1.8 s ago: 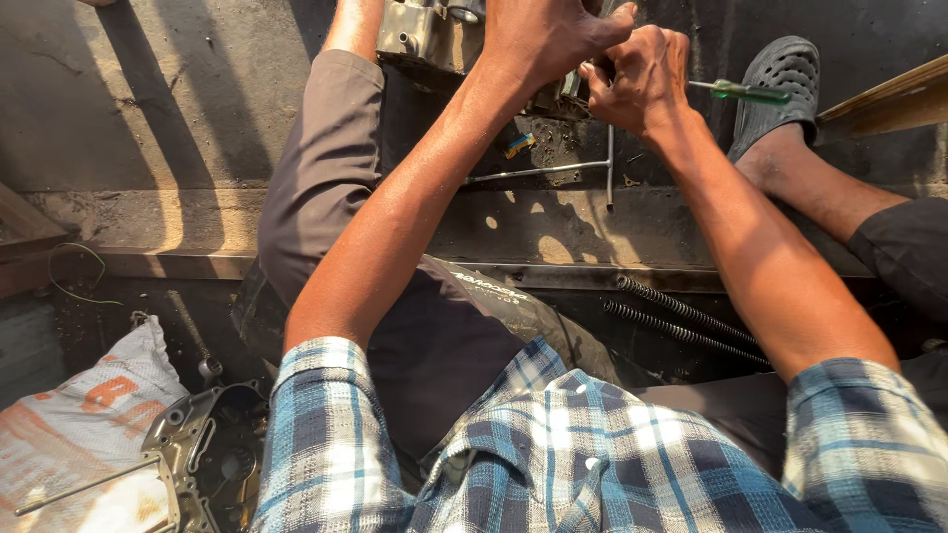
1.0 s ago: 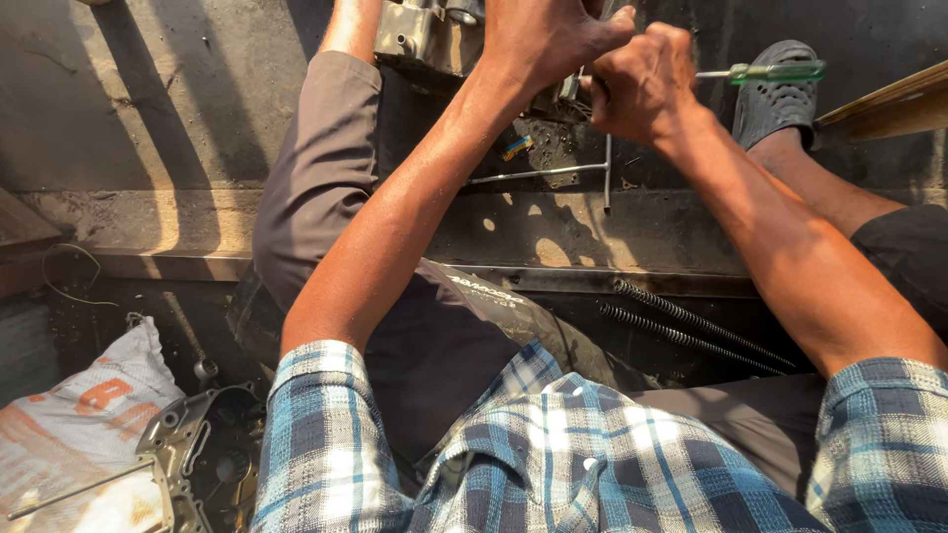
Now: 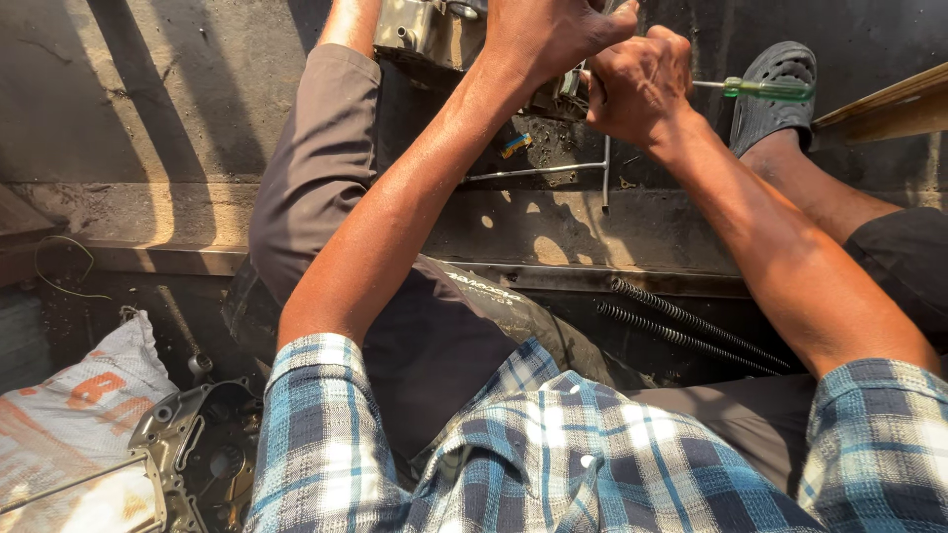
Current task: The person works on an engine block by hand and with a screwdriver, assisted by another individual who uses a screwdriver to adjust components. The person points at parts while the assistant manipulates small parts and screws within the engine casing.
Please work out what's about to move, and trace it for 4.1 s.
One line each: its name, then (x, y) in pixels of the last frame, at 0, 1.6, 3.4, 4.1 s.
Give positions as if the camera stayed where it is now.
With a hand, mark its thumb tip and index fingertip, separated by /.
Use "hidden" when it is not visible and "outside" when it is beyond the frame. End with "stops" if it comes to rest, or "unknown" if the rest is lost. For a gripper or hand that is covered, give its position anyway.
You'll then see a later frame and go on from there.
green-handled screwdriver: (701, 84) (585, 158) outside outside
metal engine block: (493, 44) (512, 61) (502, 36) (493, 3)
left hand: (636, 7)/(603, 7) outside/(567, 3) outside outside
right hand: (598, 79)/(610, 85) (577, 117)/(577, 107) outside outside

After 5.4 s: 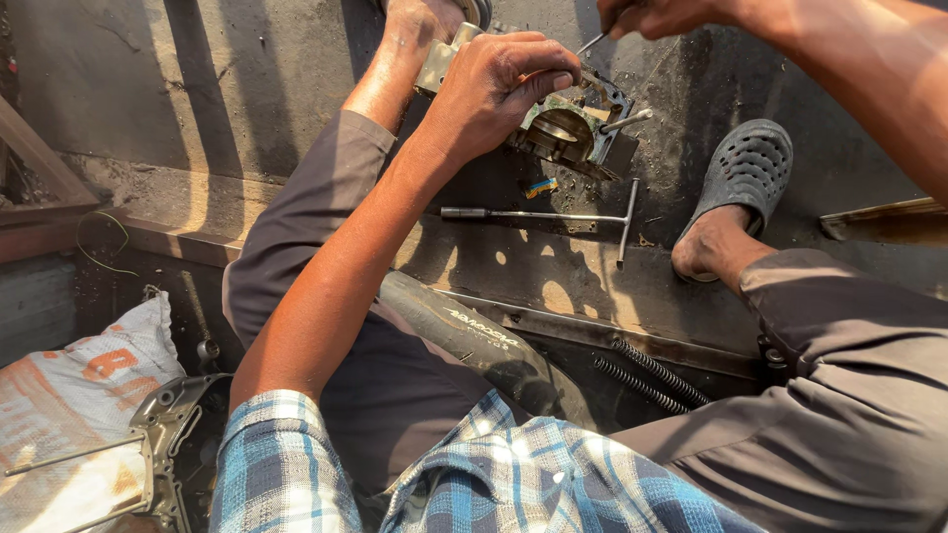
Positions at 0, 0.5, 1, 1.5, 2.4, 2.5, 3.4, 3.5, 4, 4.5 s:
green-handled screwdriver: (616, 25) (613, 23) (608, 23) (608, 23) (604, 22) (606, 23) (607, 20) (610, 23) (605, 25) (632, 13)
right hand: (623, 27)/(599, 19) (579, 59)/(597, 40) (577, 62)/(597, 39) (575, 68)/(596, 39) (569, 63)/(603, 33) (571, 70)/(607, 39) (570, 58)/(600, 41) (574, 69)/(604, 44) (575, 64)/(597, 48) (592, 36)/(603, 23)

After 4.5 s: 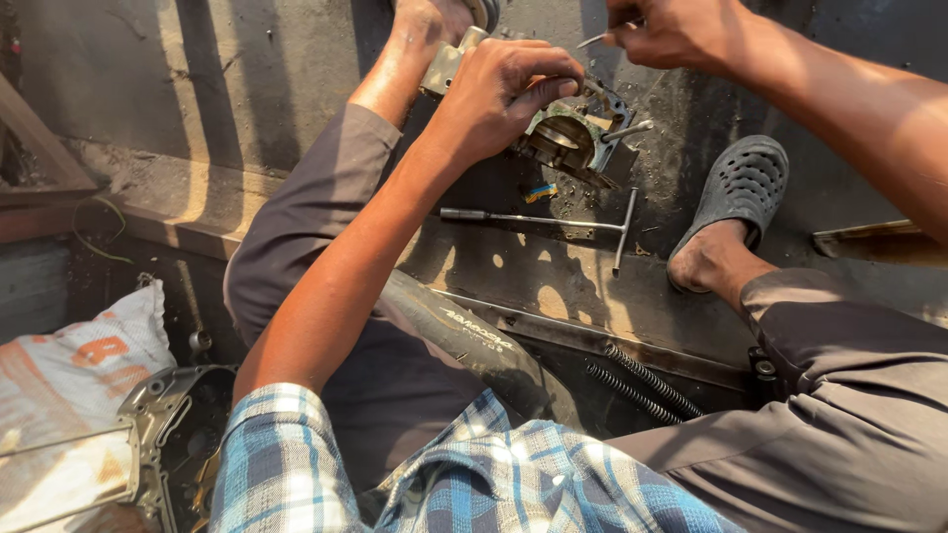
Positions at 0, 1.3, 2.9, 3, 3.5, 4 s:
green-handled screwdriver: (640, 24) (608, 30) hidden (728, 62) (685, 76) (681, 77)
left hand: (579, 86)/(577, 73) (572, 88)/(570, 81) (585, 84)/(575, 72) (587, 84)/(570, 74) (582, 78)/(552, 76) (589, 78)/(558, 79)
right hand: (600, 44)/(611, 32) (572, 71)/(590, 52) unknown

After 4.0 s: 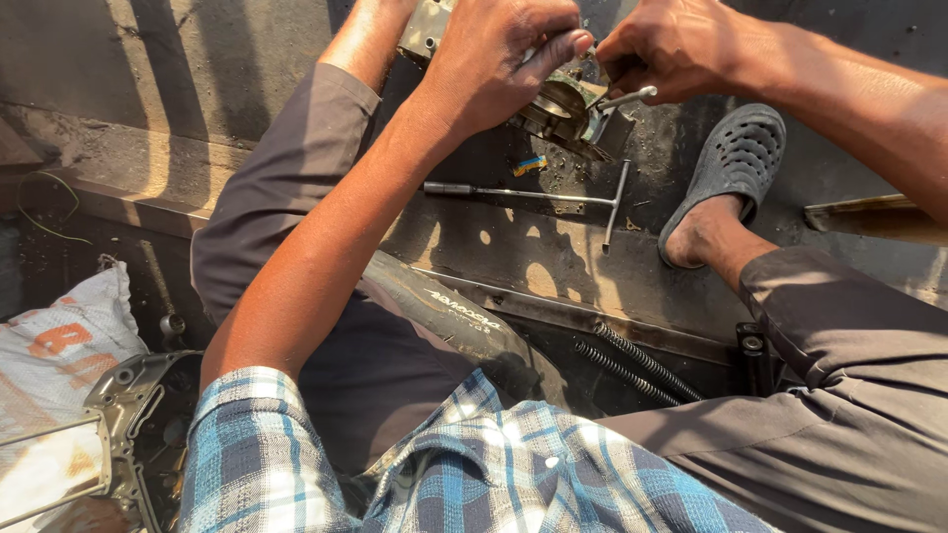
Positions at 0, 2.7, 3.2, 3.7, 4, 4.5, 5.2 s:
green-handled screwdriver: (684, 44) (654, 194) (645, 194) (633, 198) (637, 198) (656, 179) (640, 193)
left hand: (590, 43)/(557, 44) (582, 33)/(576, 39) (584, 28)/(573, 39) unknown
right hand: (625, 95)/(629, 80) (624, 136)/(627, 112) (628, 180)/(613, 128) (637, 183)/(630, 165) (636, 190)/(624, 166) (646, 172)/(632, 149) (634, 183)/(624, 147)

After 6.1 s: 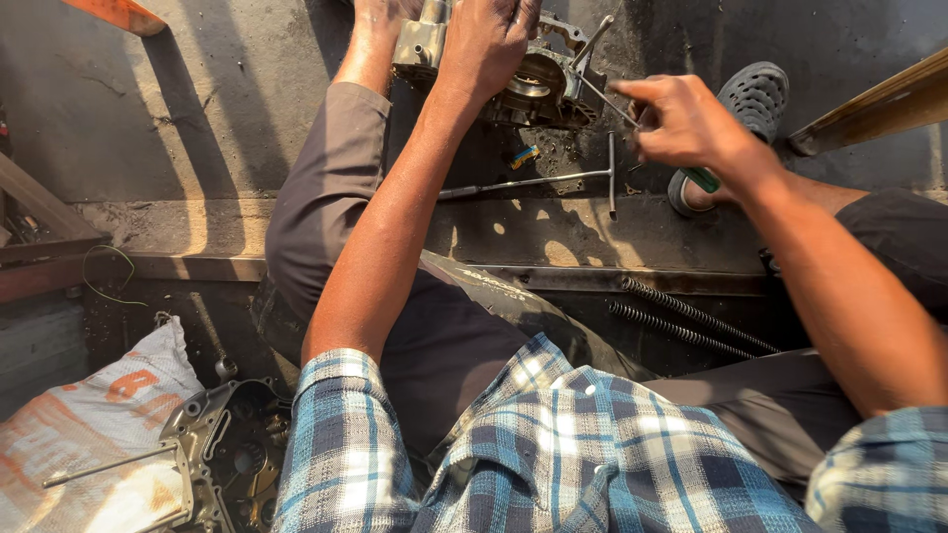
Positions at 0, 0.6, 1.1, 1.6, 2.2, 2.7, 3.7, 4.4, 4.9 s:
green-handled screwdriver: (646, 132) (633, 151) (651, 161) (650, 116) (642, 118) stops
left hand: outside/(525, 17) outside/(529, 14) outside/(526, 11) outside/(524, 15) outside outside outside outside outside
right hand: (638, 125)/(613, 88) (627, 169)/(608, 134) (654, 180)/(637, 143) (664, 137)/(641, 110) (649, 135)/(637, 121) (648, 136)/(638, 127) (652, 137)/(641, 122) (653, 131)/(636, 115) (653, 130)/(636, 114)

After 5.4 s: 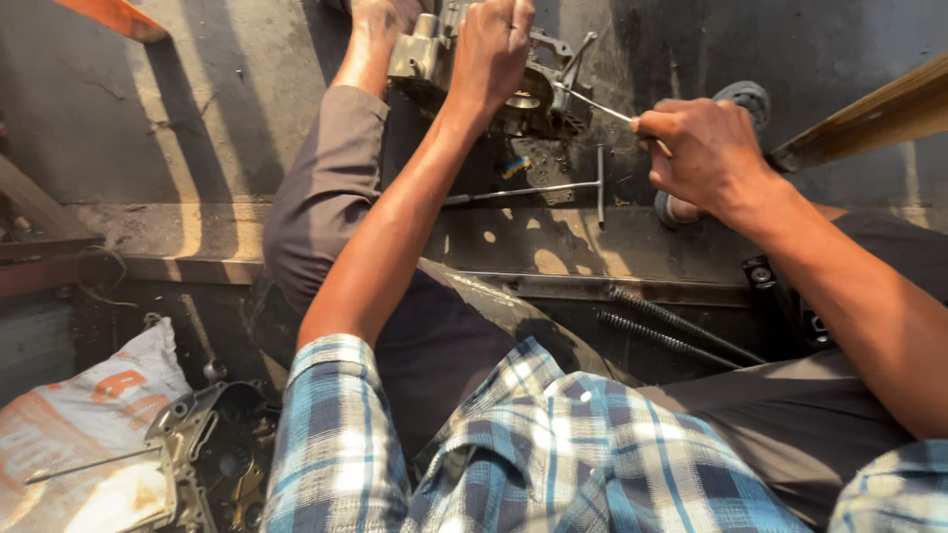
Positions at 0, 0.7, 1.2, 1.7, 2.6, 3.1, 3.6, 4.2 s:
green-handled screwdriver: (640, 126) (612, 96) (642, 118) (634, 115) (639, 120) (630, 121) (617, 126) (614, 137)
left hand: outside outside/(524, 6) outside outside (519, 1)/(522, 2) outside/(527, 1) outside/(528, 11) (528, 5)/(530, 14)
right hand: (652, 140)/(635, 126) (627, 118)/(613, 112) (654, 137)/(639, 124) (648, 136)/(636, 125) (648, 136)/(637, 126) (644, 138)/(632, 128) (632, 147)/(621, 127) (623, 155)/(617, 141)

